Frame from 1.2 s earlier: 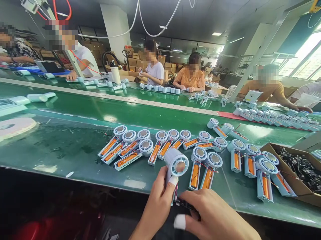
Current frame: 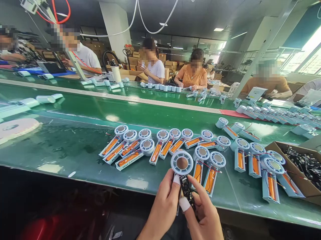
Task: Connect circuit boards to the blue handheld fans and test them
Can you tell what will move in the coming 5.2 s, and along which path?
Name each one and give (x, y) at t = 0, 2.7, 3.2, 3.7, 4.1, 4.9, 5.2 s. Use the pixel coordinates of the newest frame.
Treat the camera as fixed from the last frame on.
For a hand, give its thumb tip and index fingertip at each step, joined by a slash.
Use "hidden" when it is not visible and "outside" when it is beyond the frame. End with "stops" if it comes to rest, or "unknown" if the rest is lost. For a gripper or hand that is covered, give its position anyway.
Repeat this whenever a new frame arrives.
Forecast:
blue handheld fan: (181, 176) (175, 164) stops
blue handheld fan: (200, 165) (200, 165) (197, 166) (196, 182) (195, 182) (198, 184) (198, 184)
black circuit board: (188, 192) (170, 171) stops
black circuit board: hidden (194, 178) (188, 180) (183, 181) (181, 179) (183, 180) (185, 183)
left hand: (178, 176)/(177, 169) (200, 175)/(202, 178) unknown
right hand: (182, 199)/(184, 178) (205, 213)/(192, 195) (204, 162)/(197, 162) (200, 181)/(191, 179) (198, 183)/(188, 178) (199, 181)/(193, 184) (198, 182)/(191, 183)

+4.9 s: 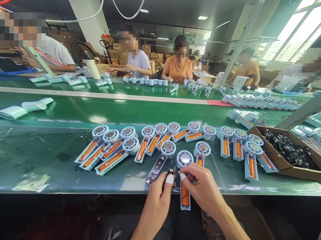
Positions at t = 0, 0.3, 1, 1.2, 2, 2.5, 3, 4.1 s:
black circuit board: (169, 176) (172, 178) (176, 177) (177, 177) (170, 175) (170, 176) (174, 180) (171, 176)
left hand: (174, 175)/(177, 179) (174, 177)/(174, 190) (171, 181)/(176, 189) (171, 181)/(176, 191) (164, 183)/(172, 164) (166, 186)/(181, 173) (167, 185)/(180, 178) (173, 177)/(174, 171)
right hand: (185, 175)/(179, 178) (184, 175)/(178, 177) (183, 175)/(180, 178) (184, 176)/(179, 178) (201, 177)/(188, 172) (194, 179)/(184, 184) (186, 176)/(179, 177) (183, 173)/(175, 173)

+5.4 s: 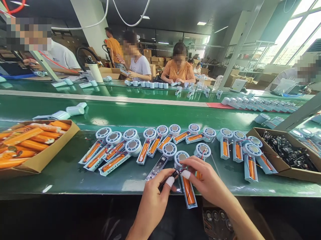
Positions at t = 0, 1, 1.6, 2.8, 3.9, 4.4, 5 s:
blue handheld fan: (185, 177) (186, 180) (185, 180) (184, 178) (186, 179) (186, 181) (186, 185)
black circuit board: (171, 179) (173, 185) (173, 183) (178, 180) (178, 179) (176, 177) (183, 179)
left hand: (173, 178)/(177, 172) (160, 198)/(182, 178) (171, 188)/(177, 177) (174, 190)/(179, 177) (174, 183)/(184, 177) (173, 183)/(179, 172) (185, 184)/(186, 181)
right hand: (186, 172)/(179, 168) (187, 175)/(177, 172) (187, 177)/(181, 180) (186, 180)/(179, 181) (185, 178)/(176, 179) (183, 176)/(178, 181) (188, 185)/(185, 190)

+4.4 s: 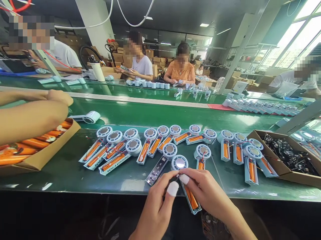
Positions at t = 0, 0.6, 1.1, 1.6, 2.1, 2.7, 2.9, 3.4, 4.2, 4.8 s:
blue handheld fan: (186, 182) (185, 186) (177, 181) (177, 179) (177, 182) (176, 178) (178, 176) (177, 176) (193, 171) (186, 165)
black circuit board: (157, 171) (157, 171) (157, 171) (157, 171) (157, 171) (157, 171) (157, 171) (157, 171) (160, 171) (165, 172)
black circuit board: (176, 178) (183, 180) (189, 181) (187, 202) (191, 212) (184, 195) (189, 192) (180, 199) (195, 181) (192, 174)
left hand: (173, 184)/(179, 173) (185, 185)/(186, 182) (174, 179)/(175, 171) (170, 180)/(170, 169) (171, 177)/(178, 171) (172, 178)/(173, 169) (174, 178)/(173, 167) (174, 175)/(175, 169) (158, 174)/(160, 165) (166, 181)/(168, 170)
right hand: (183, 177)/(177, 181) (188, 186)/(184, 191) (188, 184)/(188, 173) (185, 209)/(184, 209) (182, 186)/(188, 218) (181, 199)/(181, 184) (185, 196)/(182, 177) (178, 216)/(180, 178) (197, 188)/(197, 171) (196, 185)/(191, 167)

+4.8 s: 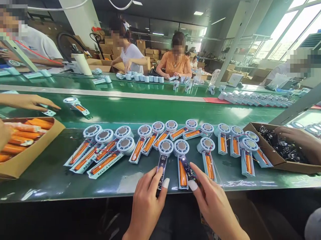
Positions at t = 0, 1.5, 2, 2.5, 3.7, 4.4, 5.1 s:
blue handheld fan: (163, 162) (162, 174) (162, 174) (162, 174) (159, 159) stops
blue handheld fan: (183, 162) (186, 168) (187, 165) (187, 165) (183, 162) stops
black circuit board: (161, 171) (158, 181) (158, 181) (158, 181) (158, 171) stops
black circuit board: (189, 171) (190, 176) (192, 176) (192, 178) (186, 171) stops
left hand: (162, 181)/(163, 169) (180, 157)/(185, 157) (179, 158)/(184, 160) (178, 157)/(188, 153) (158, 182)/(160, 170) (157, 181)/(161, 165) (158, 180)/(161, 165)
right hand: (193, 183)/(188, 165) (195, 185)/(186, 167) (194, 183)/(186, 167) (192, 180)/(185, 169) (191, 181)/(185, 171) (189, 181)/(183, 165) (190, 180)/(183, 170)

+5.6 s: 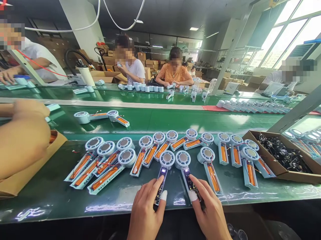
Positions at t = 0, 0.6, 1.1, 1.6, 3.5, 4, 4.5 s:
blue handheld fan: (164, 172) (163, 172) (164, 172) (164, 172) (188, 121) stops
blue handheld fan: (187, 173) (186, 173) (186, 173) (186, 173) (195, 121) stops
black circuit board: (160, 185) (160, 185) (161, 185) (161, 185) (191, 123) stops
black circuit board: (191, 185) (189, 184) (189, 183) (189, 184) (197, 124) stops
right hand: (196, 193)/(189, 177) (193, 192)/(186, 176) (193, 192)/(186, 177) (193, 192)/(186, 176) (182, 116)/(183, 113) (147, 126)/(148, 123) unknown

